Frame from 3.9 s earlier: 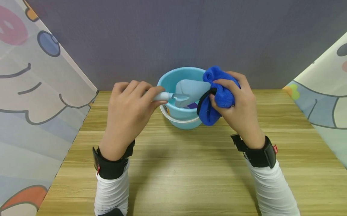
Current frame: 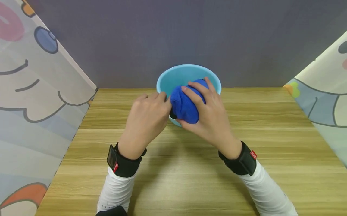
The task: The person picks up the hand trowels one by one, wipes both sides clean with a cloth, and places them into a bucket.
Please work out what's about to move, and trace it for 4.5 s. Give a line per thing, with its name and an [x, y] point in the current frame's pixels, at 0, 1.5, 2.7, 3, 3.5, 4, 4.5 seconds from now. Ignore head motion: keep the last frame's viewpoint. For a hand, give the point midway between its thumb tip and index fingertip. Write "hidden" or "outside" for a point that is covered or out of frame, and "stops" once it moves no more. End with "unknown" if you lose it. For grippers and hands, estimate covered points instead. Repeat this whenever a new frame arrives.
left hand: [160, 107] [161, 102] [161, 103] [161, 105] [160, 105] [166, 105] [168, 108]
right hand: [179, 106] [177, 114] [179, 104] [181, 104] [184, 102] [189, 99] [191, 98]

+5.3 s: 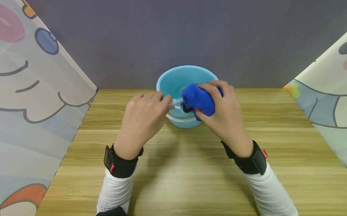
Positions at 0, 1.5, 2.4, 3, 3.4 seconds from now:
light blue hand trowel: [178, 102] [178, 96] [173, 88] [173, 89] [176, 93]
blue cloth with black trim: [199, 100] [215, 92] [230, 86] [237, 84] [229, 92]
left hand: [164, 109] [162, 100] [155, 94] [158, 93] [163, 96]
right hand: [198, 97] [217, 87] [232, 79] [241, 76] [234, 85]

